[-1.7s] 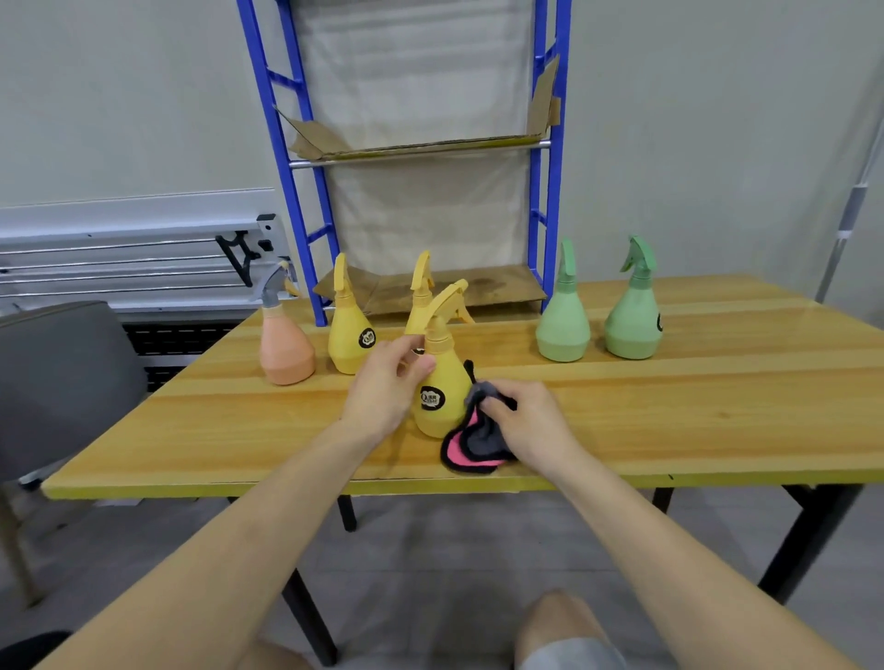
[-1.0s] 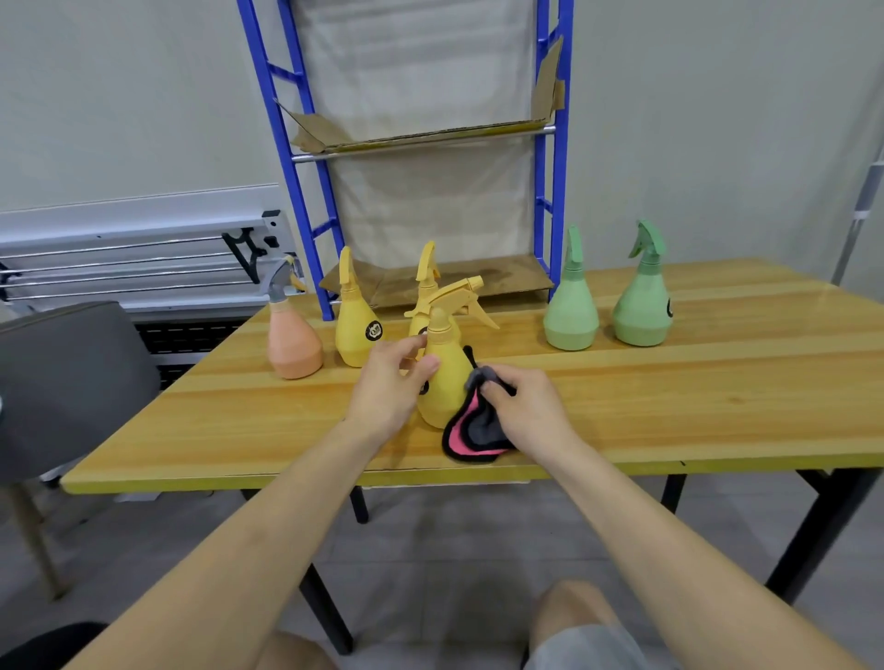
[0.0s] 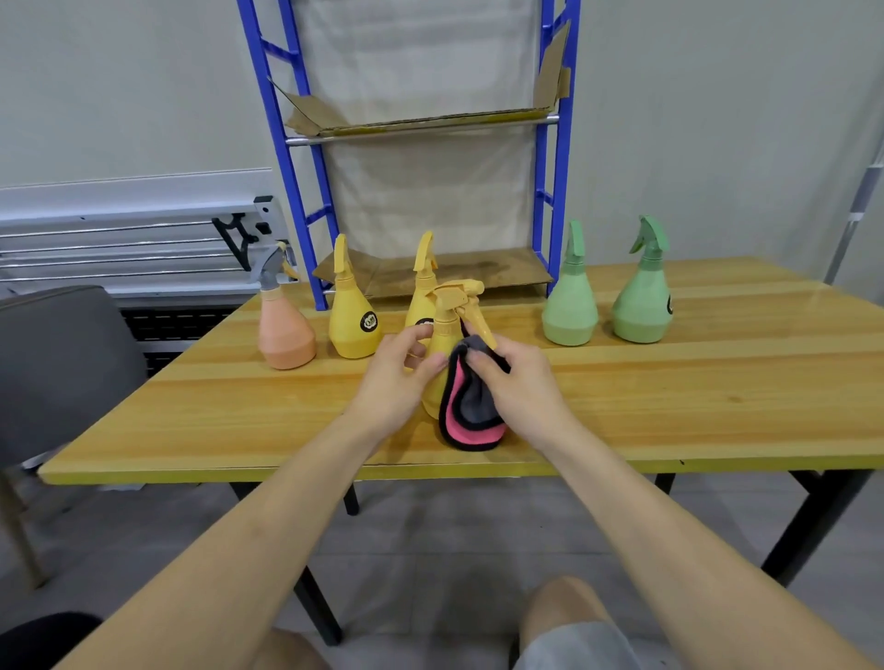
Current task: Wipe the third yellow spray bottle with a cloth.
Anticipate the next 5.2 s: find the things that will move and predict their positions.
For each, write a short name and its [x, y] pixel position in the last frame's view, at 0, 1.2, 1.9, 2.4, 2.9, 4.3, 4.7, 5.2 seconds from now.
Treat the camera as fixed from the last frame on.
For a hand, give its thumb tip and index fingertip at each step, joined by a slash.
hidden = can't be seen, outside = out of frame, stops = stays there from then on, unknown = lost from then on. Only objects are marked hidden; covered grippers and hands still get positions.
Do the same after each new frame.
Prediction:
yellow spray bottle: [442, 362] [435, 364] [436, 372] [432, 377] stops
gray and pink cloth: [471, 401] [470, 412] [469, 426] [475, 431] [465, 434] [461, 434] [473, 422] [474, 424]
left hand: [440, 351]/[432, 323] [435, 362]/[424, 341] [436, 359]/[421, 341] [440, 344]/[408, 322] [450, 338]/[437, 328] [433, 342]/[422, 348] [421, 343]/[424, 336] [425, 351]/[420, 332]
right hand: [473, 349]/[455, 340] [464, 368]/[458, 373] [460, 413]/[464, 409] [480, 417]/[473, 413] [468, 420]/[480, 421] [461, 419]/[469, 419] [474, 398]/[459, 385] [476, 401]/[463, 391]

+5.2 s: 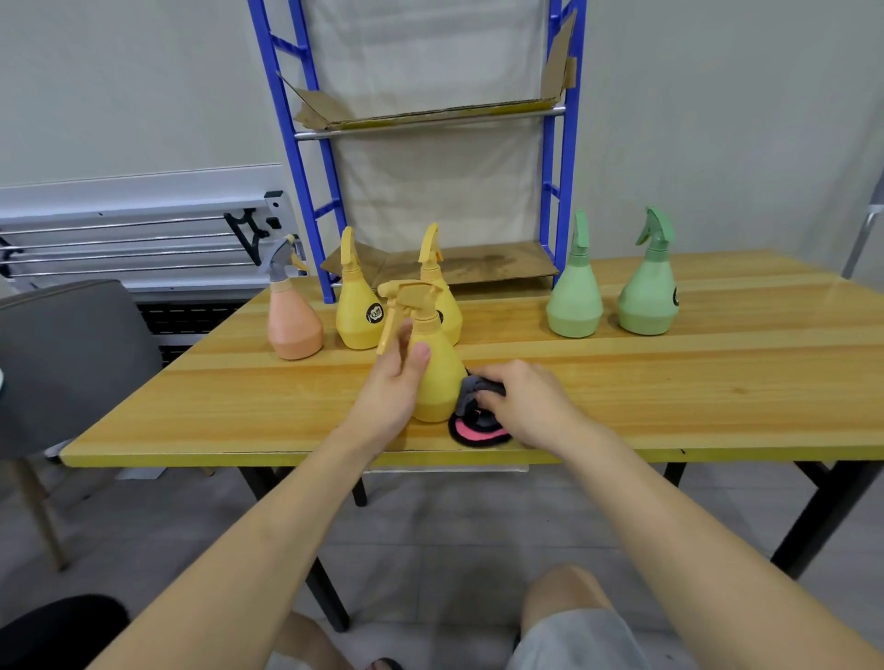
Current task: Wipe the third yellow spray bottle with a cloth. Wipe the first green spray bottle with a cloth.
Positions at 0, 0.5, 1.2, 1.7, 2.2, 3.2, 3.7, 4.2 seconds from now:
yellow spray bottle: [437, 369] [436, 365] [441, 361] [506, 337] [530, 288] [524, 260] stops
green spray bottle: [575, 294] [575, 294] [575, 294] [575, 294] [575, 294] [575, 294] [579, 297] [551, 327]
gray and pink cloth: [477, 413] [473, 414] [482, 409] [525, 399] [573, 379] [590, 381] [591, 382] [605, 372]
left hand: [427, 340]/[423, 322] [444, 341]/[410, 327] [432, 349]/[427, 315] [509, 362]/[473, 306] [525, 314]/[489, 278] [599, 228]/[570, 227] [572, 241]/[569, 241] [543, 265]/[554, 261]
right hand: [478, 390]/[466, 380] [475, 393]/[469, 394] [487, 391]/[476, 387] [530, 379]/[522, 373] [583, 361]/[574, 357] [603, 358]/[599, 351] [602, 359]/[596, 347] [624, 343]/[617, 325]

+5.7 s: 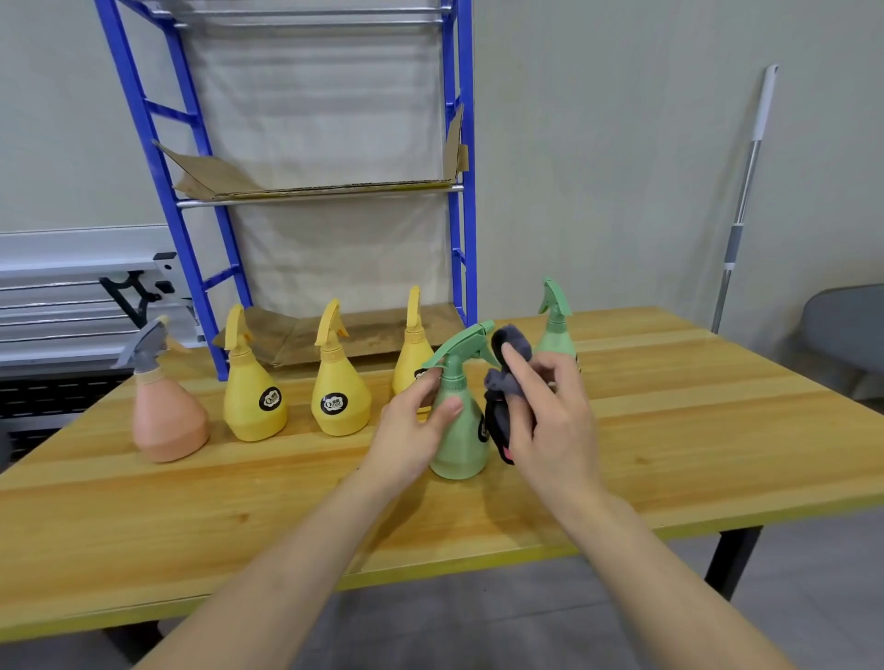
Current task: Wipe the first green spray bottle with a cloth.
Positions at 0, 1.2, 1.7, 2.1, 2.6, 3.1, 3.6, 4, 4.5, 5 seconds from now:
green spray bottle: [459, 421] [451, 430] [454, 426] [455, 424] [459, 424] [446, 425] [447, 425] [448, 424] [434, 424] [440, 439]
gray and pink cloth: [503, 391] [474, 410] [484, 415] [494, 457] [512, 441] [489, 426] [500, 423] [512, 453] [470, 467] [442, 391]
left hand: [462, 392]/[455, 369] [461, 401]/[454, 368] [462, 399]/[447, 367] [458, 398]/[445, 367] [462, 387]/[439, 377] [439, 390]/[432, 375] [439, 390]/[432, 374] [434, 390]/[435, 375] [431, 341]/[439, 334] [411, 338]/[429, 336]
right hand: [519, 384]/[511, 343] [489, 405]/[458, 375] [496, 395]/[478, 360] [501, 428]/[481, 396] [527, 409]/[510, 371] [500, 398]/[485, 359] [512, 387]/[496, 352] [522, 409]/[503, 378] [480, 421]/[458, 386] [453, 391]/[441, 349]

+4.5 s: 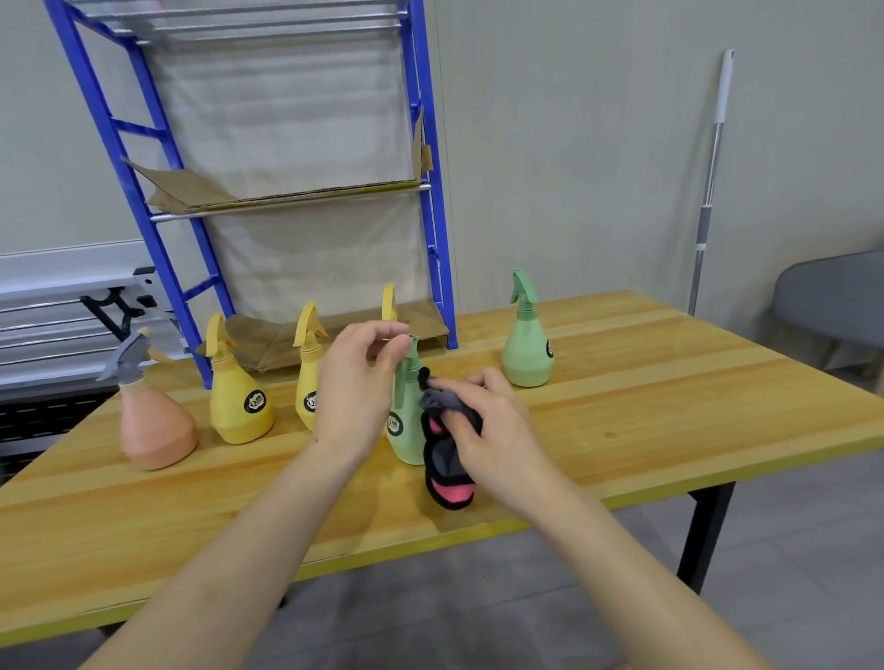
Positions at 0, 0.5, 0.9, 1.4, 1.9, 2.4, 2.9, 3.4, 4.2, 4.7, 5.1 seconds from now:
green spray bottle: [407, 412] [415, 426] [424, 411] [418, 402] [416, 371] [417, 409] [416, 410] [415, 413] [417, 410] [424, 404] [428, 412]
gray and pink cloth: [443, 449] [413, 380] [449, 451] [424, 419] [430, 415] [437, 416] [436, 421] [435, 420] [435, 415] [448, 426] [462, 468]
left hand: [400, 334]/[407, 327] [381, 333]/[398, 330] [380, 332]/[399, 331] [384, 330]/[406, 334] [390, 328]/[408, 332] [391, 330]/[394, 336] [389, 338]/[397, 331] [395, 336]/[394, 327] [390, 338]/[393, 330] [389, 338]/[394, 331] [380, 336]/[385, 329]
right hand: [451, 406]/[428, 375] [423, 380]/[410, 341] [472, 408]/[464, 375] [436, 397]/[424, 358] [443, 391]/[436, 353] [446, 385]/[442, 345] [449, 396]/[445, 357] [443, 393]/[434, 361] [445, 381]/[438, 349] [465, 385]/[457, 353] [473, 426]/[454, 416]

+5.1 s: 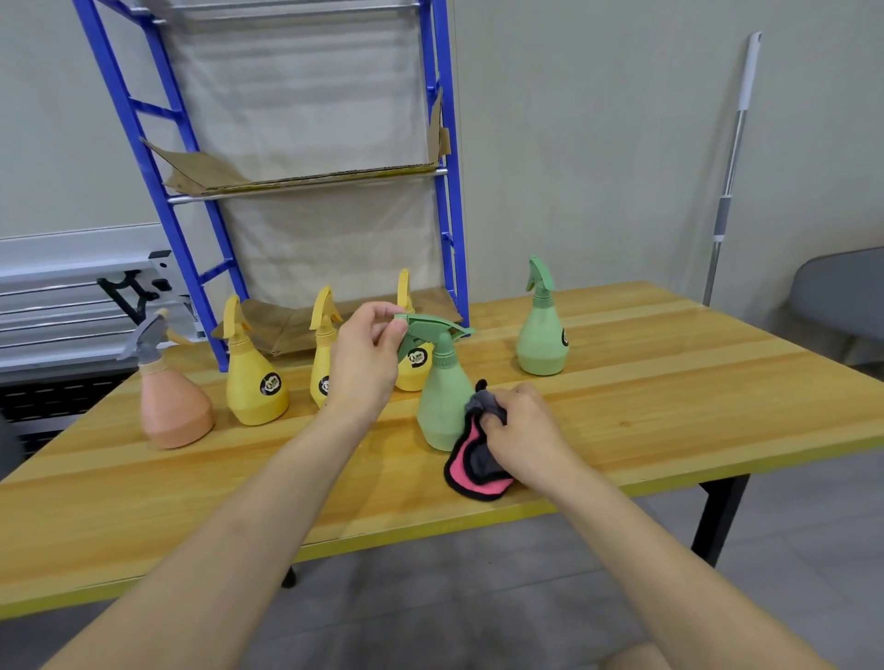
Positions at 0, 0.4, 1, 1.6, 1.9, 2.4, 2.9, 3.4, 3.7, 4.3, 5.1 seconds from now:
green spray bottle: [445, 397] [441, 395] [432, 395] [431, 405] [419, 407] [415, 413] [414, 409] [405, 409] [411, 410] stops
gray and pink cloth: [477, 453] [479, 430] [463, 443] [467, 449] [452, 427] [451, 454] [445, 455] [432, 439] [443, 456] [446, 450] [449, 464]
left hand: [397, 320]/[403, 313] [415, 386]/[414, 375] [422, 372]/[413, 355] [430, 375]/[424, 359] [419, 378]/[415, 356] [414, 385]/[405, 373] [400, 382]/[396, 363] [400, 389]/[398, 364] [409, 391]/[394, 374] [391, 391]/[395, 370] [404, 408]/[395, 376]
right hand: [489, 412]/[469, 401] [488, 390]/[474, 383] [470, 415]/[455, 411] [468, 415]/[451, 413] [446, 382]/[426, 370] [454, 420]/[434, 422] [455, 420]/[435, 430] [433, 395]/[416, 378] [451, 422]/[431, 425] [449, 419]/[428, 417] [450, 448]/[432, 422]

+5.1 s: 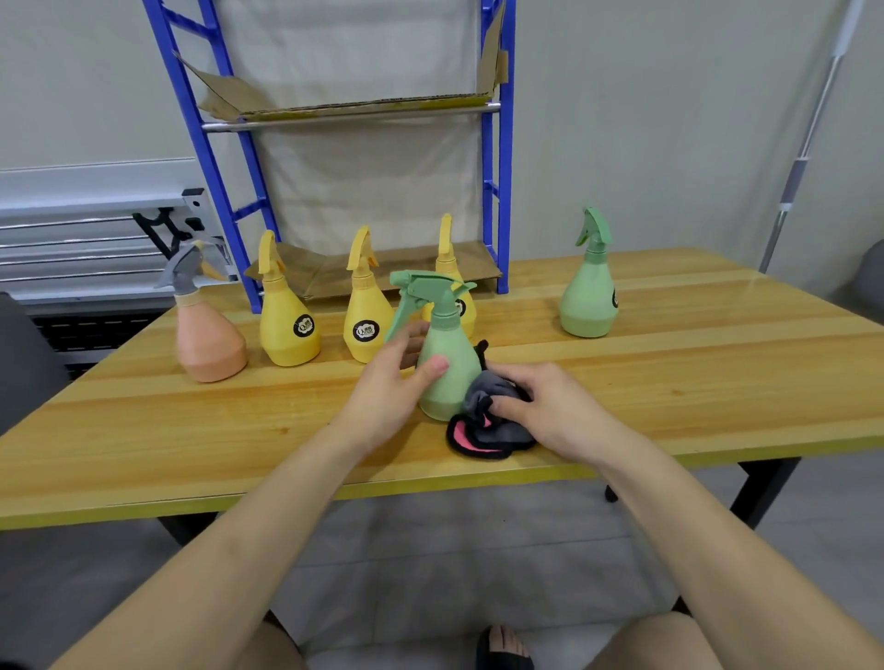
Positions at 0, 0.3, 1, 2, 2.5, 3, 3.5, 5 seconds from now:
green spray bottle: [449, 365] [446, 364] [443, 356] [440, 356] [443, 294] [434, 294] [439, 278] [468, 272]
gray and pink cloth: [486, 419] [484, 423] [479, 424] [470, 425] [468, 389] [489, 389] [475, 387] [480, 383]
left hand: [443, 356]/[434, 324] [432, 341]/[422, 319] [445, 345]/[423, 318] [435, 330]/[435, 326] [434, 243]/[430, 242] [430, 240]/[419, 245] [460, 244]/[445, 249] [469, 291]/[496, 282]
right hand: [489, 402]/[471, 374] [490, 409]/[487, 364] [493, 406]/[483, 367] [464, 405]/[488, 343] [481, 361]/[506, 300] [497, 336]/[498, 288] [485, 368]/[503, 307] [487, 346]/[483, 287]

